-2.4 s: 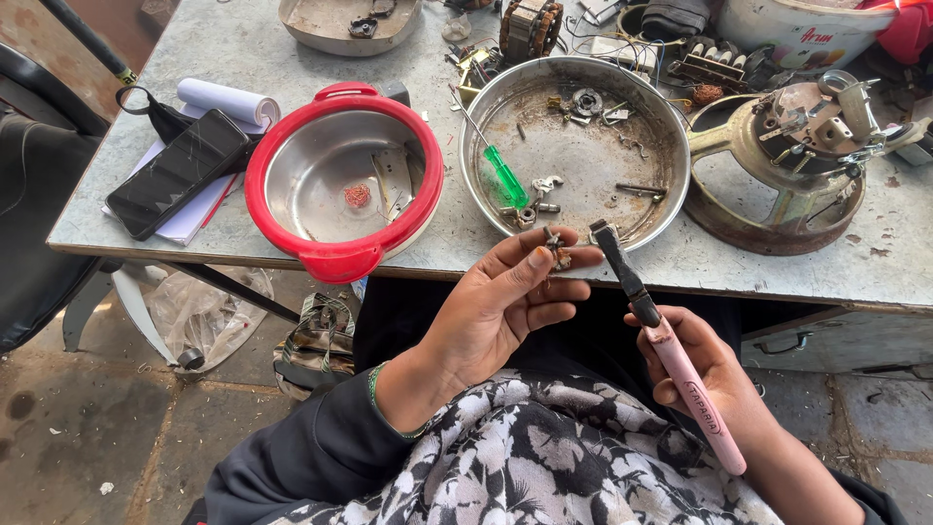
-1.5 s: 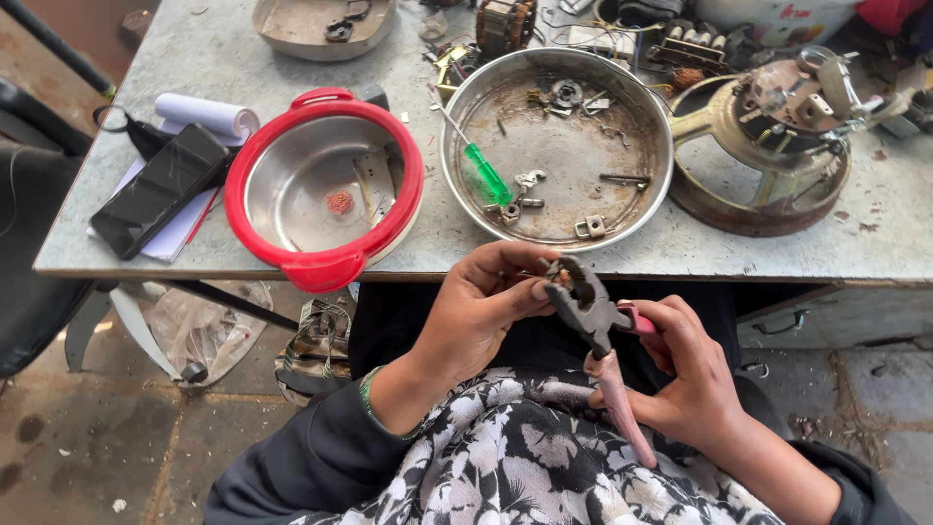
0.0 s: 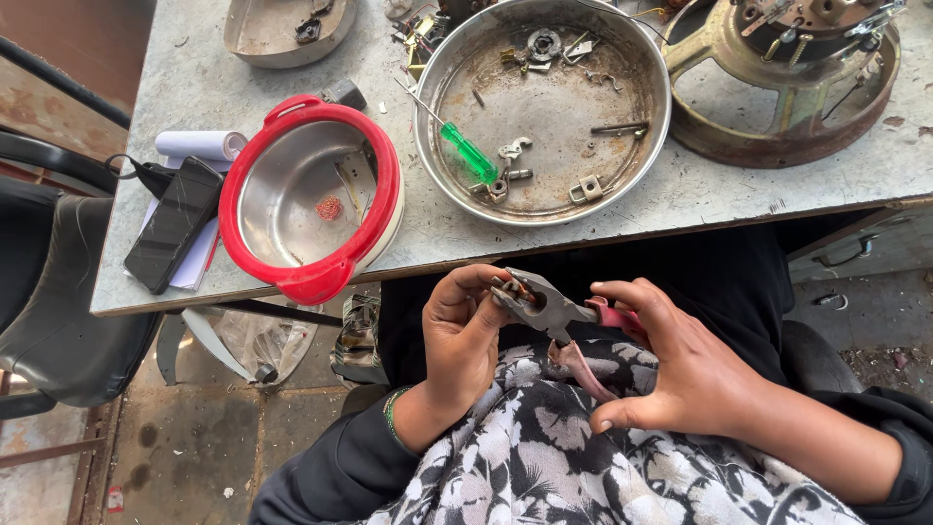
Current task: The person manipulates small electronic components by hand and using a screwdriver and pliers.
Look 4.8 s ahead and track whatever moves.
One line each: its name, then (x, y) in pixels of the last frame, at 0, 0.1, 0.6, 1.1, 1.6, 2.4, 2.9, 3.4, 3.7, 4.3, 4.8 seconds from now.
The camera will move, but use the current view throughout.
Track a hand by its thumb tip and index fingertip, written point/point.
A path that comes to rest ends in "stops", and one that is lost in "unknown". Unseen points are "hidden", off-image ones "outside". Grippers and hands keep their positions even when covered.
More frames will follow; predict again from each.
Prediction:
pink-handled pliers: (569, 324) (570, 325) (622, 312) (616, 307) (629, 298) (656, 287) (884, 161) outside (926, 64) (926, 64) hidden
small metal component with copper coil: (513, 289) (519, 294) (520, 267) (521, 257) (533, 268) (526, 278) (499, 289) (502, 286) (508, 262) (458, 260) (457, 272)
green-handled screwdriver: (453, 136) (453, 136) (453, 136) (453, 136) (453, 136) (453, 136) (453, 136) (453, 136) (453, 136) (483, 210) (520, 300)
left hand: (499, 299)/(502, 275) (509, 303)/(507, 277) (518, 293)/(515, 254) (508, 277)/(512, 242) (521, 288)/(516, 257) (514, 290)/(525, 259) (489, 290)/(503, 256) (491, 290)/(492, 262) (503, 282)/(493, 235) (460, 275)/(454, 228) (467, 304)/(450, 236)
right hand: (594, 433)/(595, 285) (595, 433)/(595, 289) (642, 396)/(610, 281) (643, 336)/(603, 284) (664, 324)/(604, 282) (673, 342)/(628, 265) (906, 231)/(884, 167) outside (883, 134)/(880, 108) (504, 118)/(477, 84) (567, 340)/(530, 283)

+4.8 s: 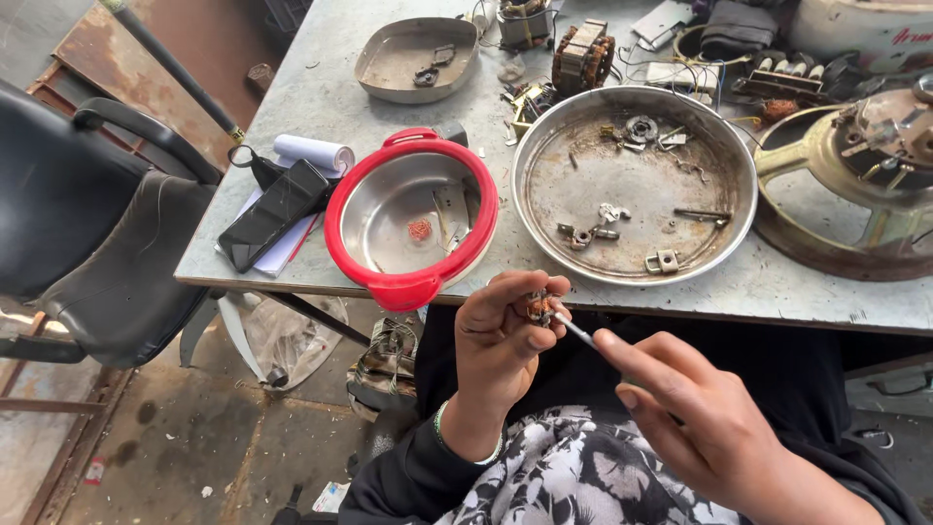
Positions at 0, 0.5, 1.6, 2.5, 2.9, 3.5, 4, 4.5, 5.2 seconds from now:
small metal component with copper coil: (538, 308) (545, 323) (544, 328) (563, 331) (554, 310) (555, 308) (545, 300) (391, 286) (608, 404)
green-handled screwdriver: (595, 344) (606, 349) (608, 348) (666, 360) (590, 338) (588, 332) (600, 322) (480, 272) (720, 461)
red-rimmed steel bowl: (410, 217) (410, 217) (410, 217) (410, 217) (410, 217) (410, 217) (410, 217) (426, 196) (606, 390)
left hand: (543, 338)/(537, 274) (544, 354)/(545, 298) (545, 358)/(540, 302) (554, 351)/(569, 303) (555, 331)/(542, 294) (549, 317)/(546, 287) (536, 308)/(531, 279) (388, 292)/(367, 260) (602, 403)/(616, 388)
right hand: (627, 395)/(606, 331) (650, 400)/(604, 338) (643, 396)/(606, 334) (664, 375)/(646, 344) (626, 389)/(588, 316) (629, 389)/(588, 322) (619, 368)/(602, 298) (481, 278)/(453, 238) (692, 471)/(667, 441)

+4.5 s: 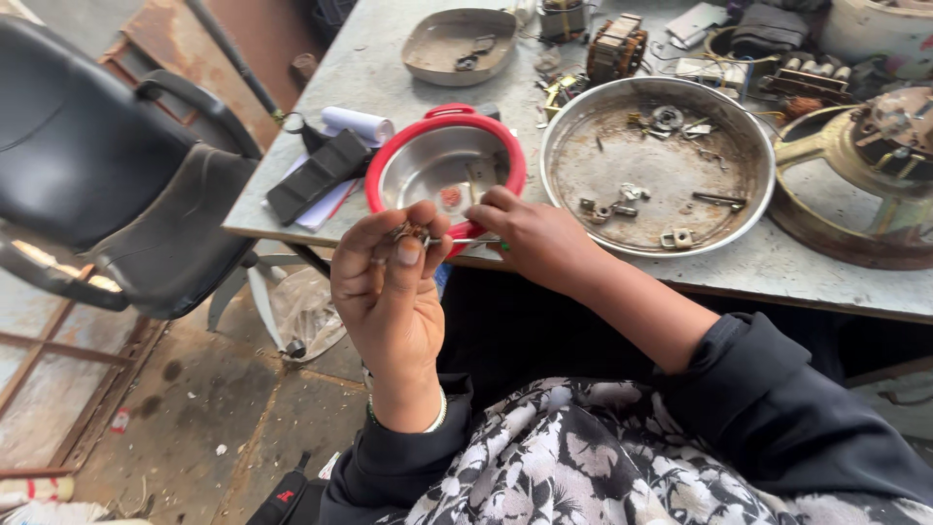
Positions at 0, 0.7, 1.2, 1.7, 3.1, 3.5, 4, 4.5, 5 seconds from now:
small metal component with copper coil: (413, 236) (608, 375) (612, 344) (618, 350) (628, 334) (616, 321) (624, 338) (620, 341) (606, 322)
green-handled screwdriver: (493, 244) (714, 434) (709, 404) (661, 349) (670, 340) (669, 336) (666, 335) (664, 347) (645, 336)
red-rimmed steel bowl: (446, 175) (609, 381) (599, 346) stops
left hand: (409, 242)/(393, 210) (602, 373)/(617, 360) (607, 350)/(618, 334) (606, 354)/(614, 333) (613, 343)/(626, 323) (602, 327)/(617, 313) (608, 333)/(623, 329) (615, 348)/(626, 334) (599, 328)/(609, 313)
right hand: (494, 253)/(470, 212) (687, 448)/(664, 418) (685, 407)/(657, 382) (625, 369)/(627, 348) (645, 345)/(644, 336) (635, 348)/(644, 325) (640, 345)/(646, 344) (635, 348)/(636, 329) (679, 368)/(645, 317)

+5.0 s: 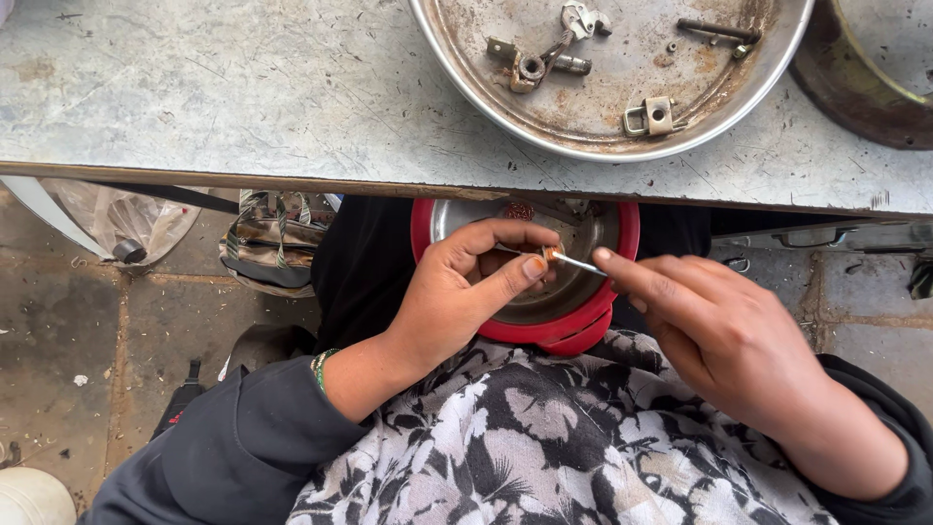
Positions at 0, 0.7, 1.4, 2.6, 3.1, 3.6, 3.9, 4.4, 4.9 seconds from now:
small metal component with copper coil: (547, 255) (549, 266) (549, 267) (531, 262) (539, 281) (545, 292) (547, 289) (545, 290) (561, 302)
green-handled screwdriver: (602, 273) (603, 281) (603, 287) (570, 282) (579, 298) (586, 298) (569, 291) (616, 308) (656, 326)
left hand: (537, 268)/(551, 238) (541, 283)/(553, 249) (540, 281)/(555, 251) (531, 280)/(539, 244) (544, 302)/(552, 264) (550, 313)/(558, 273) (548, 308)/(561, 269) (538, 306)/(549, 269) (551, 315)/(569, 282)
right hand: (645, 315)/(607, 247) (668, 335)/(614, 275) (669, 341)/(615, 281) (622, 329)/(582, 276) (630, 336)/(599, 295) (636, 331)/(605, 292) (608, 331)/(581, 291) (664, 343)/(630, 302) (681, 367)/(632, 314)

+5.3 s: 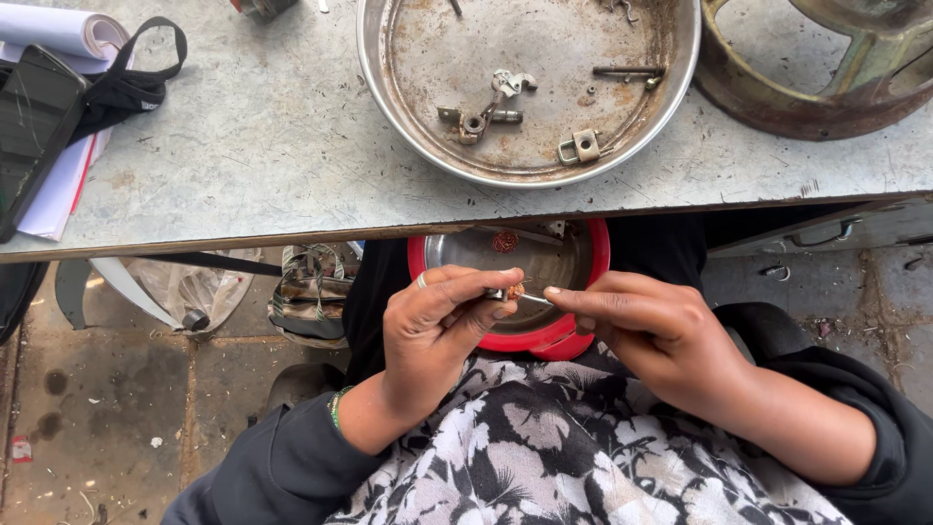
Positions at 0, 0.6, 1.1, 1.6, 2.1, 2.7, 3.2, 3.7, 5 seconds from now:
green-handled screwdriver: (551, 303) (542, 305) (559, 311) (563, 309) (600, 310) (547, 312) (553, 309) stops
right hand: (604, 332)/(551, 289) (590, 333)/(544, 294) (618, 341)/(566, 299) (616, 334)/(569, 300) (621, 341)/(571, 299) (602, 338)/(550, 298) (605, 337)/(558, 299) (598, 327)/(554, 290) (580, 333)/(558, 299)

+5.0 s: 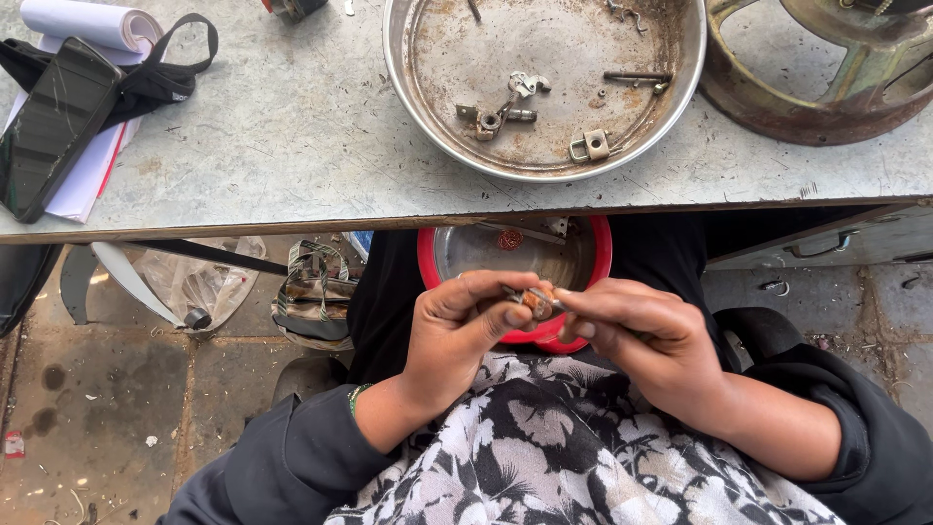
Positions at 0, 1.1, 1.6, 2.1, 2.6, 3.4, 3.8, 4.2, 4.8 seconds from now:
small metal component with copper coil: (531, 299) (545, 298) (541, 298) (534, 290) (527, 282) (508, 269) (513, 269) (509, 267) (511, 285)
green-handled screwdriver: (555, 303) (591, 298) (571, 269) (631, 256) (608, 291) (557, 281) (560, 286) (549, 293) (548, 301)
left hand: (513, 308)/(526, 277) (537, 309)/(547, 286) (545, 323)/(534, 288) (532, 320)/(537, 302) (520, 299)/(529, 272) (502, 282)/(514, 250) (500, 280)/(514, 250) (504, 285)/(518, 246) (509, 304)/(518, 272)
right hand: (586, 333)/(565, 298) (566, 302)/(569, 297) (567, 298)/(570, 292) (600, 265)/(606, 257) (574, 302)/(565, 261) (593, 329)/(558, 264) (614, 342)/(565, 279) (609, 350)/(558, 285) (611, 359)/(549, 290)

